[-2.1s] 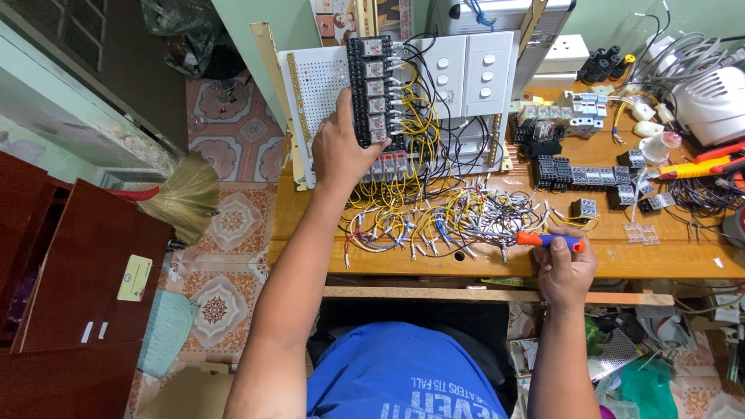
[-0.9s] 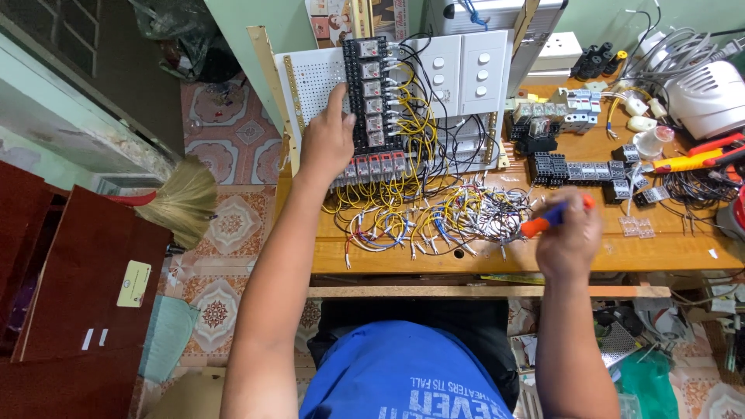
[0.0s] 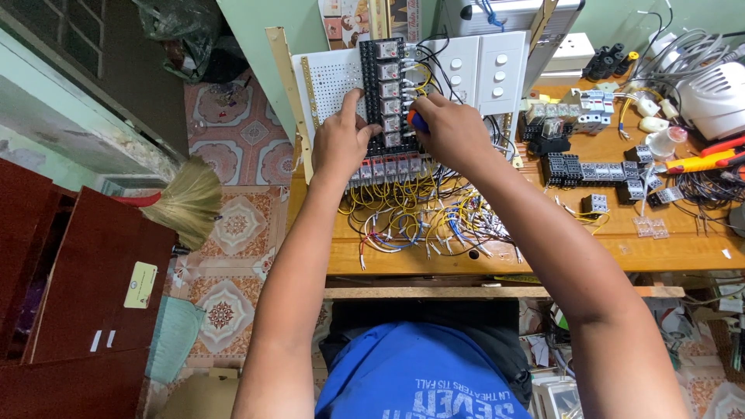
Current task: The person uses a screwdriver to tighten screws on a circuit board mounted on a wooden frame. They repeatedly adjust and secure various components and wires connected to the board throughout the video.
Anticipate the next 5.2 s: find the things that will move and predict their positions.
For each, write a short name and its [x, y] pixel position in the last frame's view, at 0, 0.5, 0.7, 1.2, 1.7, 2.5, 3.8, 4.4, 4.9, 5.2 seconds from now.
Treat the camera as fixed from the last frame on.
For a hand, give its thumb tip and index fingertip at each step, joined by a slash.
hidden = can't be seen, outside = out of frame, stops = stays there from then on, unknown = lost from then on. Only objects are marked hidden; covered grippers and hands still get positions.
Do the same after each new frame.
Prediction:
orange and blue screwdriver: [412, 118] [463, 114] [441, 124] [437, 130] [423, 150] [429, 152] [432, 151] [422, 149] [414, 139] [408, 136]
left hand: [378, 127]/[361, 93] [361, 126]/[361, 97] [362, 126]/[361, 99] [367, 125]/[364, 122] [363, 124]/[367, 128] [360, 130]/[363, 132] [364, 133]/[364, 120] [366, 137]/[369, 126] stops
right hand: [419, 129]/[418, 113] [473, 99]/[477, 95] [445, 127]/[452, 116] [443, 135]/[446, 130] [404, 156]/[417, 159] [415, 150]/[424, 163] [415, 152]/[426, 164] [408, 155]/[414, 164] [409, 142]/[399, 134] [421, 130]/[404, 127]

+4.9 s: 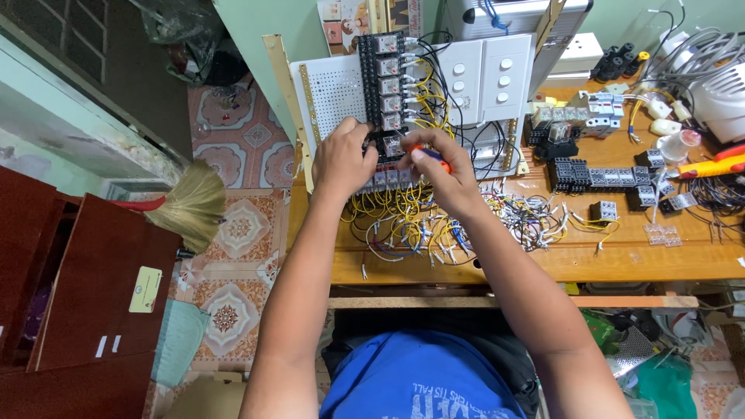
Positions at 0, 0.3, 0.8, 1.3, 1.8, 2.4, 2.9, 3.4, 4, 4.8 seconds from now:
orange and blue screwdriver: [418, 149] [411, 145] [411, 145] [409, 149] [454, 166] [414, 135] [397, 132] [400, 131] [393, 127] [403, 124]
clear relay in black socket: [393, 147] [394, 147] [393, 146] [390, 146] [390, 147] [391, 146] [381, 146] [379, 140] [376, 136] [381, 131]
right hand: [413, 152]/[402, 143] [426, 140]/[408, 136] [414, 149]/[422, 158] [399, 173]/[422, 175] [445, 192]/[467, 200] [394, 164]/[392, 148] [390, 154]/[390, 144] [391, 147]/[387, 137] [389, 143]/[386, 139] [393, 137]/[390, 134]

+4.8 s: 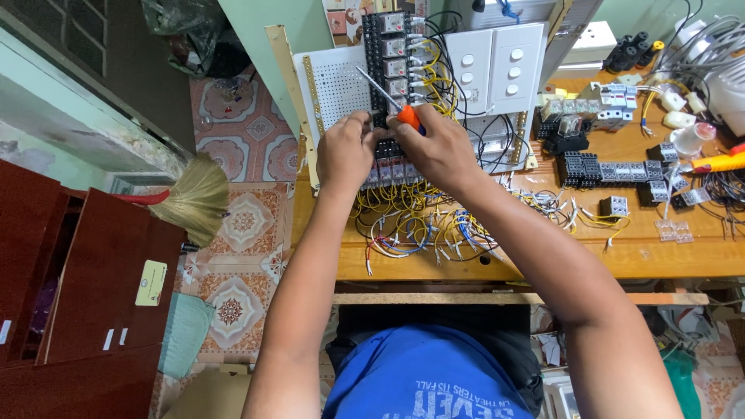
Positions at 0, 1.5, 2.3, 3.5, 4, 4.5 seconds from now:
orange and blue screwdriver: [409, 116] [455, 140] [441, 126] [444, 120] [468, 119] [460, 109]
left hand: [373, 133]/[370, 123] [393, 146]/[369, 131] stops
right hand: [398, 130]/[395, 126] [455, 148]/[453, 133] [445, 146]/[445, 136] [449, 127]/[451, 119] [474, 124]/[477, 115] [464, 114]/[467, 107]

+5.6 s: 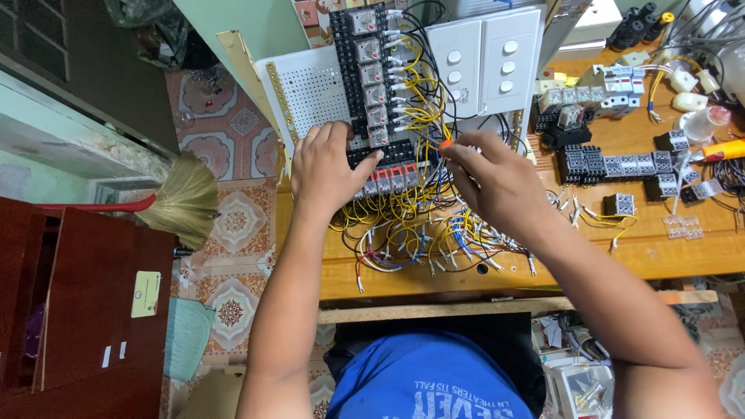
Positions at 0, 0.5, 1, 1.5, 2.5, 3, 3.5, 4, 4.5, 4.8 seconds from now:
orange and blue screwdriver: [447, 148] [446, 166] [441, 163] [422, 160] [430, 158] [444, 172] [436, 174] [429, 169] [431, 165] [419, 164]
right hand: [453, 163]/[445, 151] [449, 183]/[436, 168] [446, 179]/[442, 154] [423, 192]/[418, 161] [428, 178]/[418, 158] [447, 186]/[446, 161] [436, 189]/[438, 163] [426, 184]/[428, 159] [428, 176]/[430, 153] [418, 181]/[419, 157]

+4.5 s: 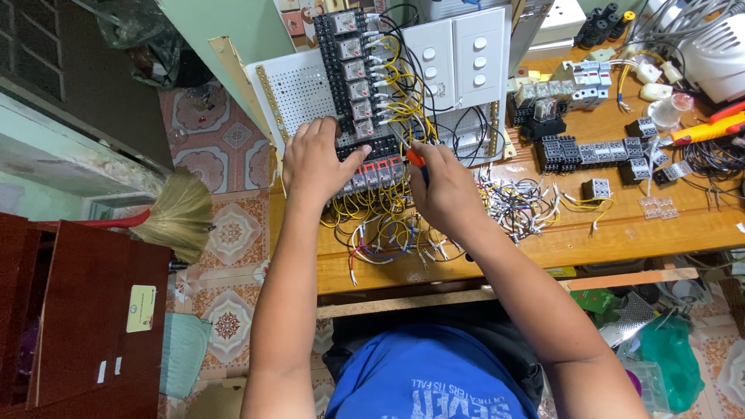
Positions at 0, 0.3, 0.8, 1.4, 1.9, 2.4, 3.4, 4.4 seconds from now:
orange and blue screwdriver: [414, 157] [403, 156] [394, 156] [393, 157] [392, 158] [405, 172] [405, 164] [496, 245]
left hand: [365, 149]/[339, 137] [365, 149]/[339, 137] [365, 149]/[339, 135] [366, 150]/[339, 135] [361, 150]/[338, 136] [350, 140]/[335, 140] [339, 135]/[330, 136] [338, 133]/[331, 139]
right hand: [413, 167]/[413, 145] [403, 171]/[403, 149] [398, 183]/[400, 151] [387, 173]/[396, 166] [383, 171]/[397, 156] [407, 189]/[400, 157] [407, 173]/[397, 149] [500, 256]/[500, 233]

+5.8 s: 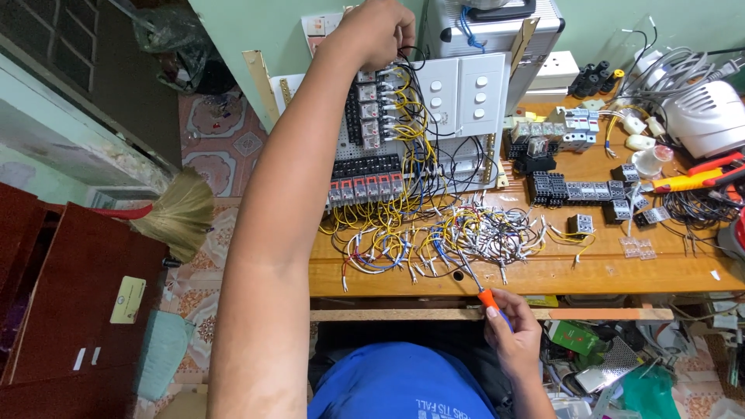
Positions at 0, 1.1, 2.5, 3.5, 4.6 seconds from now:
orange and blue screwdriver: [488, 299] [489, 300] [407, 43] [390, 44] hidden
left hand: [374, 48]/[406, 55] [379, 47]/[386, 52] [391, 22]/[400, 39] [393, 26]/[397, 36] [380, 32]/[380, 18]
right hand: [491, 310]/[492, 294] [493, 312]/[494, 295] [412, 47]/[419, 41] [395, 45]/[399, 39] [390, 46]/[383, 31]

